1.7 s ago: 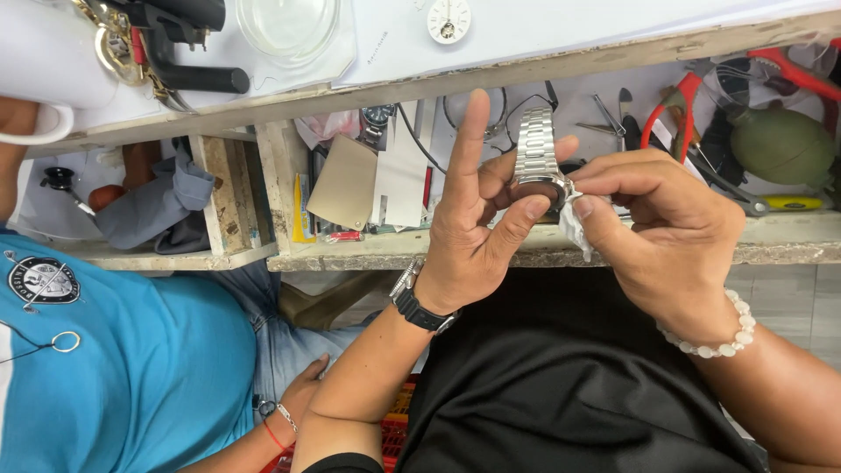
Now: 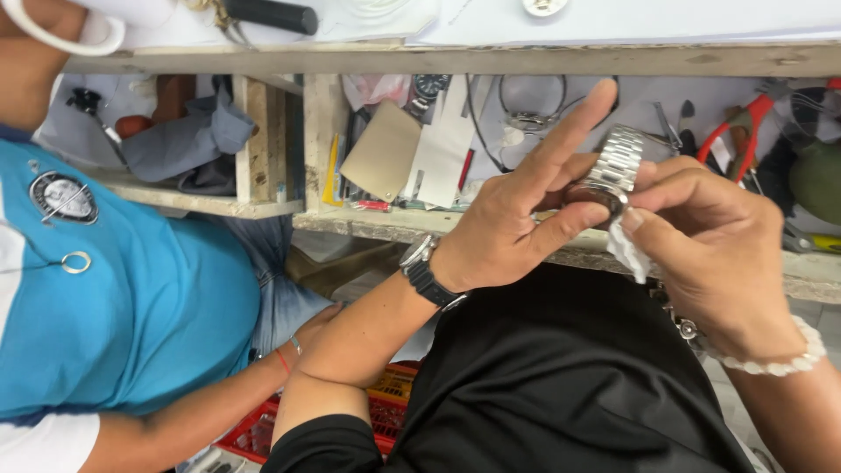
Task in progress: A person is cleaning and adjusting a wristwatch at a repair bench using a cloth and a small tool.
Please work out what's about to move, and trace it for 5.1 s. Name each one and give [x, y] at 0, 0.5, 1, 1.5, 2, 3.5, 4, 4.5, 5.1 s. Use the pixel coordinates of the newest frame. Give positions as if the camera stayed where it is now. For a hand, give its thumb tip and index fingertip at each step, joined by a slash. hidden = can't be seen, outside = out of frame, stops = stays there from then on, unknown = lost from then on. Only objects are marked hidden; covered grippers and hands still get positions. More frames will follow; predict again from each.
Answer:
silver metal-band wristwatch: [608, 177] [600, 173] [591, 168] [609, 164] [627, 163] [629, 169] [636, 173] [652, 173] [637, 196]
small white cloth: [627, 246] [644, 228] [662, 209] [635, 189] [661, 197] [653, 196] [682, 219] [658, 216] [646, 228]
left hand: [604, 212]/[597, 108] [628, 218]/[639, 177] [592, 180]/[589, 75] [604, 176]/[586, 73] [626, 181]/[599, 70] [627, 186]/[602, 82] [629, 195]/[609, 83] [642, 202]/[649, 95] [629, 210]/[664, 140]

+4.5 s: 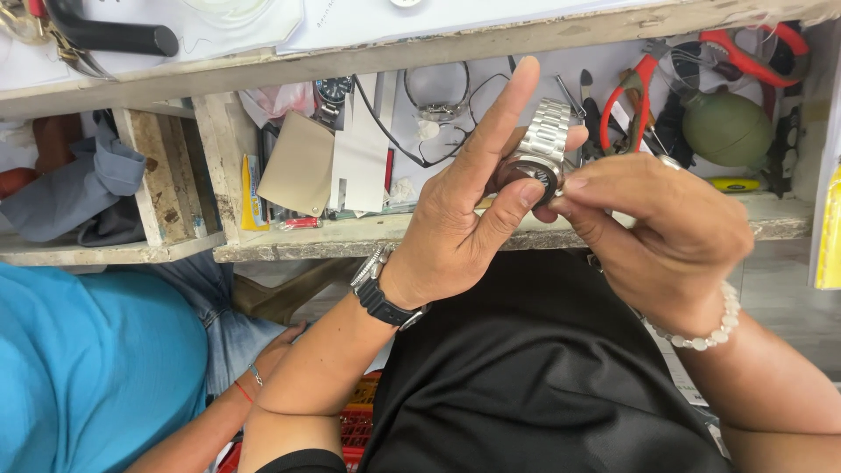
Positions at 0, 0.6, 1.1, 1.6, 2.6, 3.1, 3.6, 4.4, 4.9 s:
silver metal-band wristwatch: [540, 155] [535, 178] [539, 188] [517, 163] [486, 168] [494, 168] [519, 175] [551, 223] [552, 165]
small white cloth: [560, 194] [556, 208] [562, 229] [571, 177] [550, 122] stops
green rubber air blower: [727, 129] [727, 129] [727, 129] [727, 129] [735, 140] [710, 142] [748, 151] [642, 163] [627, 187]
left hand: [536, 185]/[522, 78] [529, 193]/[549, 119] [531, 207]/[545, 119] [475, 145]/[483, 66] [480, 154]/[484, 142] [470, 146]/[481, 108] [509, 156]/[515, 114] [538, 168]/[550, 134] [546, 167]/[556, 132]
right hand: [556, 187]/[572, 195] [542, 214]/[568, 204] [553, 226]/[571, 212] [571, 173]/[585, 167] [713, 121]/[707, 90] [659, 150]/[694, 97] [787, 127]/[762, 81] outside/[659, 119] [795, 114]/[675, 141]

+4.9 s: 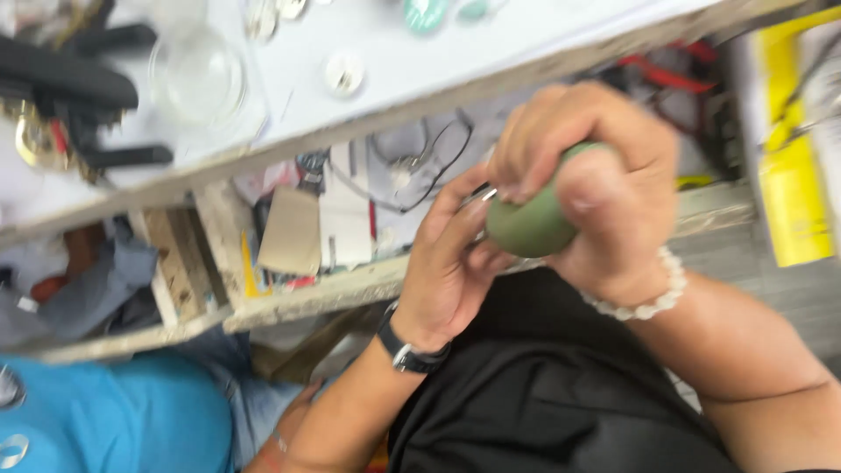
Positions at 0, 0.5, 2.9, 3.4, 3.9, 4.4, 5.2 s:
silver metal-band wristwatch: [491, 200] [435, 223] [452, 204] [461, 198] [540, 185] [503, 158] [502, 158]
green rubber air blower: [545, 210] [583, 187] [616, 195] stops
yellow-handled needle tool: hidden hidden hidden [517, 152] [594, 122] outside outside
left hand: [485, 202]/[491, 172] [406, 206]/[412, 171] [470, 205]/[436, 130] [428, 201]/[447, 156] [522, 202]/[544, 186] [482, 177]/[500, 161] [492, 182]/[491, 175]
right hand: [573, 156]/[541, 176] [586, 177]/[589, 167] unknown

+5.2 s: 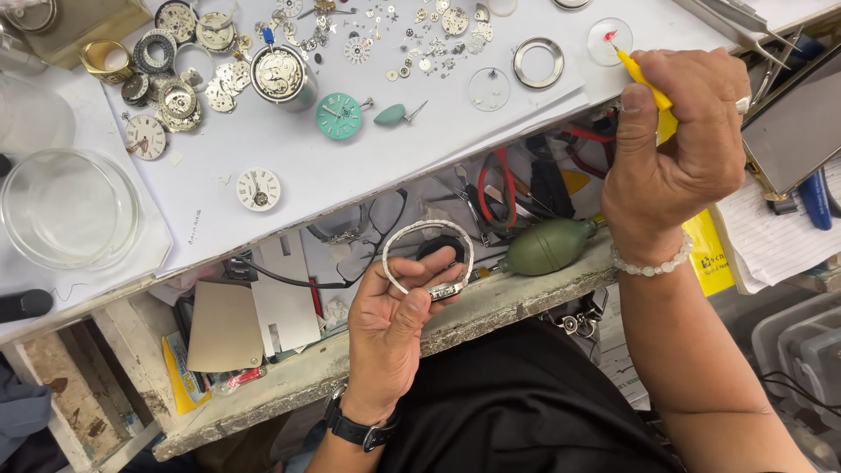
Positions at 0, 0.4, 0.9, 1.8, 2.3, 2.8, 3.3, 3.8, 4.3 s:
silver metal-band wristwatch: [428, 261] [428, 262] [424, 264] [396, 258] stops
yellow-handled needle tool: [643, 79] [660, 76] [662, 78] [457, 311] [465, 275] [462, 277] stops
left hand: [422, 292]/[421, 276] [419, 294]/[421, 278] [413, 295]/[418, 278] [384, 281]/[394, 276] [390, 273]/[393, 277] stops
right hand: [641, 86]/[644, 67] [659, 81]/[665, 60] [666, 79]/[666, 60] [464, 325]/[463, 302] [469, 279]/[466, 264] [463, 281]/[460, 267] stops

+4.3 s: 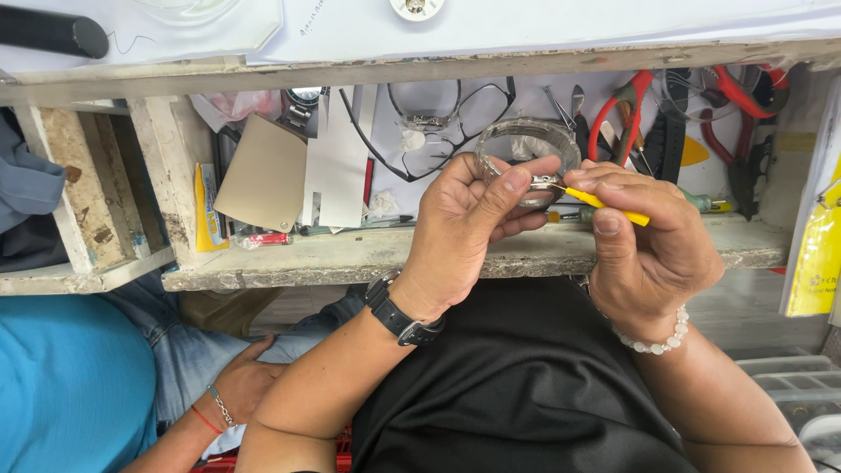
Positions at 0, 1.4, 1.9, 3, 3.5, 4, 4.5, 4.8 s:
yellow-handled needle tool: [603, 205] [598, 209] [604, 214] [611, 219] [607, 219] [611, 220] [608, 220] [602, 223]
right hand: [608, 210]/[605, 195] [599, 214]/[599, 198] [607, 219]/[607, 202] [615, 225]/[609, 210] [612, 228]/[604, 210] [615, 225]/[610, 210] [613, 227]/[605, 209] [601, 233]/[598, 214]

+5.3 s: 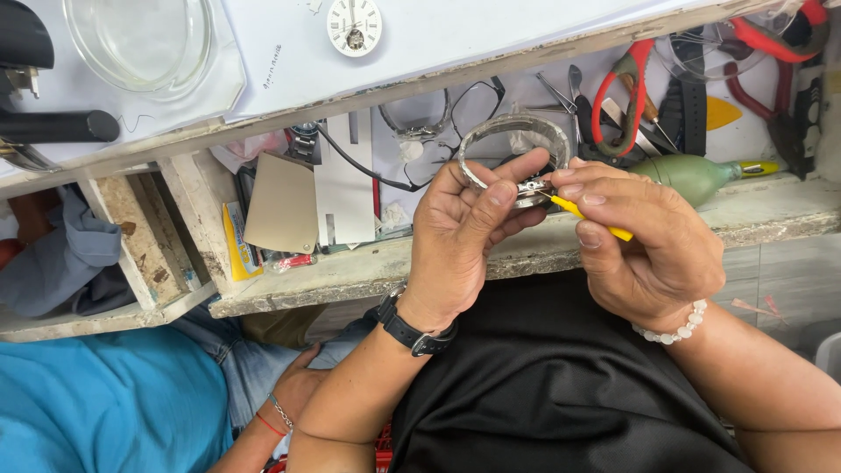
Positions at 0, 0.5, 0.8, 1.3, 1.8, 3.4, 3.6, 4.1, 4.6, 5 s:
yellow-handled needle tool: [589, 217] [792, 141] outside outside outside hidden [643, 232] [597, 227] [583, 236] [582, 236]
left hand: [510, 188]/[497, 191] [514, 194]/[499, 194] [518, 199]/[505, 197] [520, 199]/[508, 194] [526, 208]/[517, 202] [523, 195]/[510, 192] [516, 198]/[502, 199] [499, 192]/[487, 199] stops
right hand: [592, 223]/[585, 205] [802, 152]/[816, 125] outside outside outside unknown

